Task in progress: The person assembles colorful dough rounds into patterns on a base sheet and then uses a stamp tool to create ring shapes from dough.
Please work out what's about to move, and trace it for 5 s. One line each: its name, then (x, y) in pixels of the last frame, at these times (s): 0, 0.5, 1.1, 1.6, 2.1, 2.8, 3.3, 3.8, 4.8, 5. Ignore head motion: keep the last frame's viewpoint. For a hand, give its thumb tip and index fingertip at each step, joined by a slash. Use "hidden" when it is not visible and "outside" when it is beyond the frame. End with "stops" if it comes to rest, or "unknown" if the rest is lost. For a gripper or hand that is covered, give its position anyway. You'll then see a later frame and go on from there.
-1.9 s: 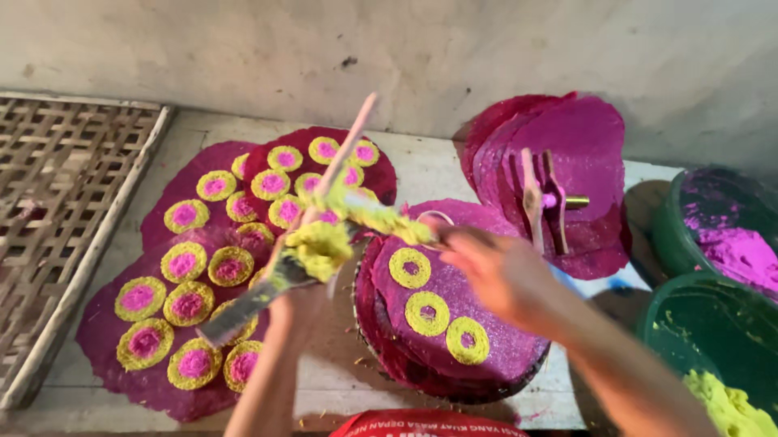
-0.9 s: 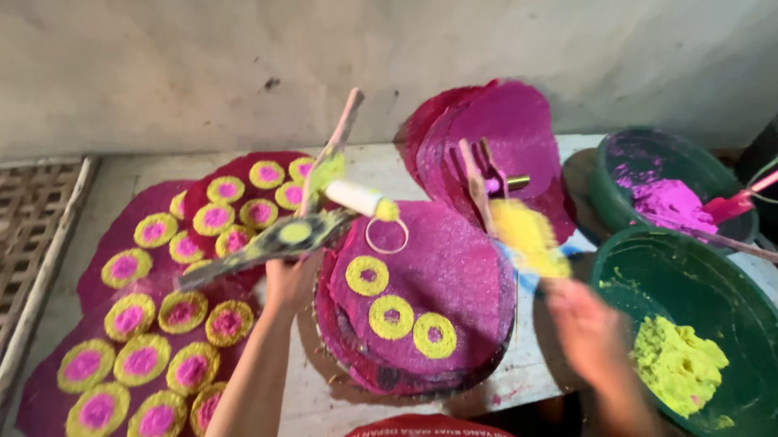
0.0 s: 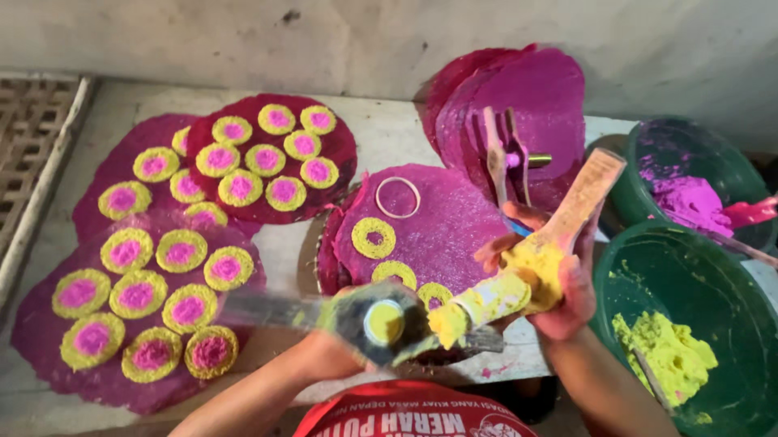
wooden dough press with yellow dough: (450, 310) (456, 338) (459, 334) (393, 356) (379, 326) (509, 236) (477, 245) (444, 251) (351, 270) (367, 272)
thin pale ring mold: (397, 198) (397, 198) (397, 198) (397, 198) (397, 198) (397, 198) (353, 279) (345, 287) (332, 295) (332, 295)
round tray stacked with magenta sheets: (413, 255) (413, 255) (413, 255) (413, 255) (413, 255) (413, 258) (399, 262) (387, 257) stops
left hand: (400, 353)/(411, 308) (392, 394)/(415, 343) (396, 386)/(421, 339) (383, 373)/(388, 353) (386, 350)/(400, 316) (324, 221)/(327, 208) (351, 312)/(355, 289) (357, 309)/(345, 266) (231, 238)/(261, 229) (269, 233)/(286, 229)
right hand: (582, 263)/(557, 197) (555, 274)/(538, 213) (556, 268)/(548, 208) (444, 380)/(453, 368) (444, 355)/(422, 256) (519, 280)/(469, 266) (507, 312)/(448, 285) (489, 297)/(432, 291) (404, 269)/(400, 300) (415, 269)/(419, 298)

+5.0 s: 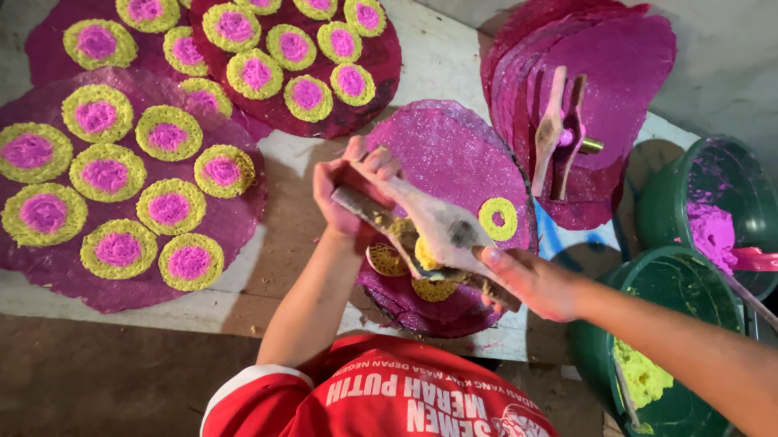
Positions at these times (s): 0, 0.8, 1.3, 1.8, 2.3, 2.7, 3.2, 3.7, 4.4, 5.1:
wooden dough press with yellow dough: (432, 237) (449, 236) (579, 240) (523, 232) (423, 174) (433, 170) (418, 179) (579, 193) (666, 295) (597, 430)
wooden spatula with yellow dough: (625, 391) (625, 391) (625, 391) (625, 391) (625, 391) (625, 391) (625, 391) (625, 391) (625, 391) (641, 391)
thin pale ring mold: (388, 255) (388, 255) (403, 245) (404, 190) (395, 199) (395, 199) (395, 199) (403, 196) (482, 210) (459, 214)
left hand: (331, 159)/(352, 160) (352, 164)/(397, 154) (403, 278)/(407, 196) (433, 200)/(413, 117) (294, 71)/(339, 103) (328, 84)/(354, 112) (307, 76)/(339, 116) (390, 228)/(410, 155) (473, 236)/(513, 159) (610, 371)/(624, 345)
right hand: (489, 251)/(467, 271) (504, 251)/(476, 270) (666, 291)/(541, 274) (597, 273)/(508, 269) (467, 195)/(457, 226) (474, 191)/(482, 221) (456, 194)/(452, 223) (628, 246)/(548, 247) (684, 361)/(600, 315) outside

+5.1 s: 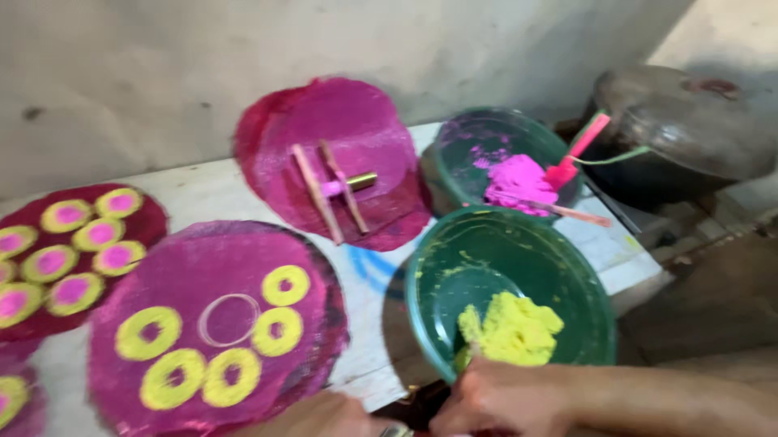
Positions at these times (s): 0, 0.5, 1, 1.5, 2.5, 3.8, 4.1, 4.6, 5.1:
wooden dough press with yellow dough: (395, 430) (456, 322) (415, 265) (461, 237) (445, 260) (464, 202) (421, 193) (422, 256) (253, 403)
wooden spatula with yellow dough: (466, 358) (575, 311) (489, 364) (566, 290) (549, 270) (493, 230) (486, 282) (599, 343) (599, 343)
left hand: (377, 363)/(394, 329) (436, 358)/(464, 343) (437, 303)/(433, 289) (479, 245)/(467, 218) (460, 296)/(457, 270) (479, 234)/(440, 172) (435, 202)/(402, 170) (399, 313)/(409, 285) (278, 428)/(277, 403)
right hand: outside/(482, 431) (625, 302)/(635, 289) (506, 358)/(507, 360) (634, 287)/(593, 279) (526, 289)/(519, 271) (540, 258)/(523, 229) (537, 304)/(517, 276) (498, 299)/(516, 236) (293, 416)/(260, 393)

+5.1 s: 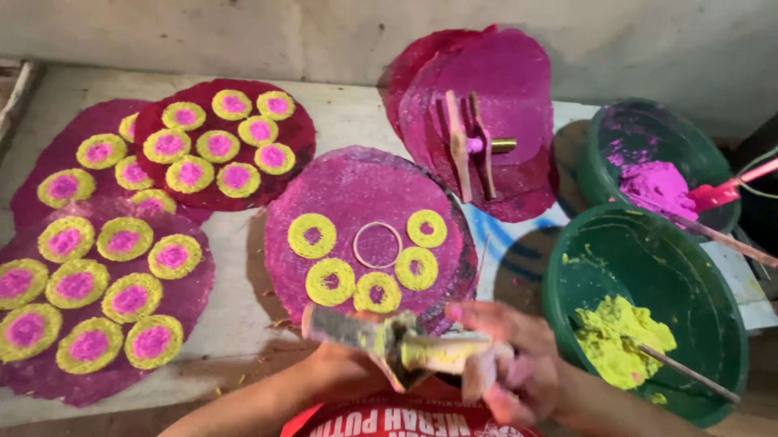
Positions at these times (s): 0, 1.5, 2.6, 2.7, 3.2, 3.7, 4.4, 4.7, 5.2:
wooden dough press with yellow dough: (419, 350) (380, 213) (357, 208) (353, 210) (455, 222) (524, 216) (419, 207) (379, 172) (379, 170)
thin pale ring mold: (377, 245) (377, 245) (377, 245) (377, 245) (377, 245) (364, 216) (364, 210) stops
left hand: (416, 375)/(412, 351) (265, 170)/(294, 148) (256, 153)/(285, 155) (249, 153)/(279, 158) (346, 233)/(344, 183) (358, 247)/(356, 182) (310, 134)/(368, 116) (274, 129)/(299, 128) (299, 133)/(311, 133)
right hand: (495, 379)/(485, 352) (445, 213)/(433, 256) (407, 221)/(417, 257) (406, 225)/(413, 263) (514, 233)/(461, 266) (579, 246)/(490, 261) (471, 210)/(447, 239) (421, 180)/(434, 214) (410, 175)/(428, 206)

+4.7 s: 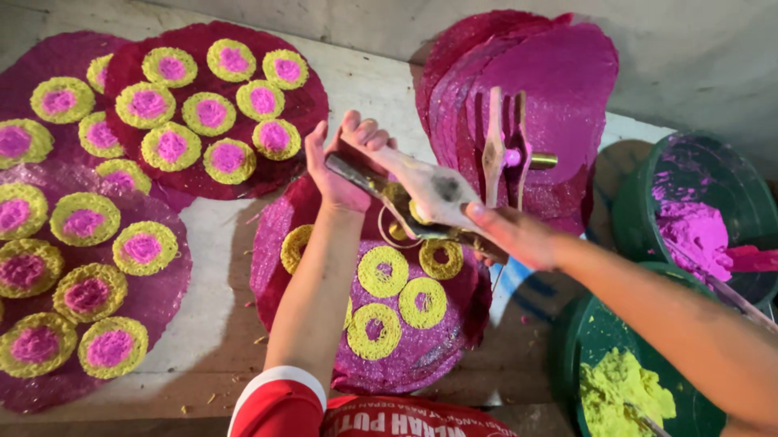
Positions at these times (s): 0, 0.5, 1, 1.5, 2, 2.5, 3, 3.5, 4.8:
wooden dough press with yellow dough: (432, 194) (431, 190) (430, 204) (561, 188) (557, 198) (378, 188) (372, 188) (352, 190) (567, 229)
thin pale ring mold: (402, 225) (402, 225) (402, 225) (405, 221) (355, 204) (342, 223) stops
left hand: (318, 127)/(348, 131) (343, 129)/(358, 132) (342, 144)/(355, 148) (412, 252)/(402, 178) (366, 233)/(344, 149) (255, 128)/(291, 142) (257, 137)/(286, 157) (230, 132)/(267, 156) (271, 347)/(230, 282)
right hand: (476, 210)/(477, 241) (468, 206)/(474, 234) (469, 218)/(480, 253) (627, 231)/(550, 237) (628, 242)/(541, 245) (425, 191)/(442, 233) (408, 197)/(443, 219) (388, 202)/(397, 212) (540, 248)/(563, 252)

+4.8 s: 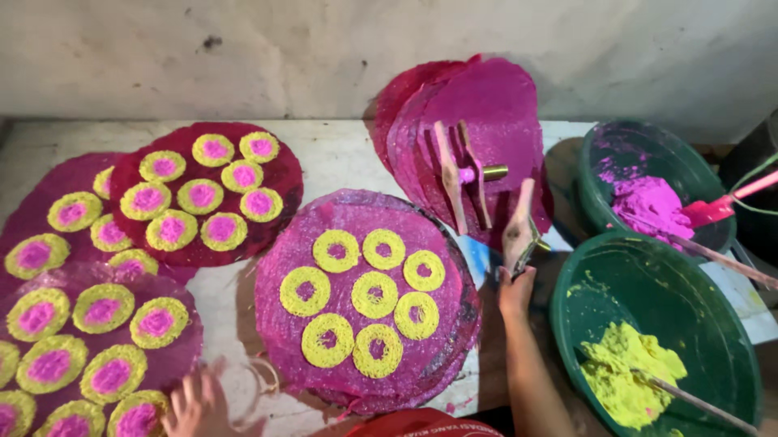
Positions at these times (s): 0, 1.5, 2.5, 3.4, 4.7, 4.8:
wooden dough press with pink dough: (463, 175) (339, 345) (324, 302) (362, 300) (374, 276) (397, 286)
loose magenta mesh sheet: (480, 121) (351, 246) (454, 182) stops
left hand: (259, 413)/(209, 353) (122, 357)/(173, 290) (140, 320)/(170, 268) (175, 280)/(206, 278) (152, 263)/(194, 255) (191, 270)/(226, 259)
right hand: (501, 260)/(522, 259) (415, 317)/(382, 311) (413, 252)/(396, 250) (376, 307)/(386, 337) (377, 290)/(371, 308) (406, 295)/(398, 321)

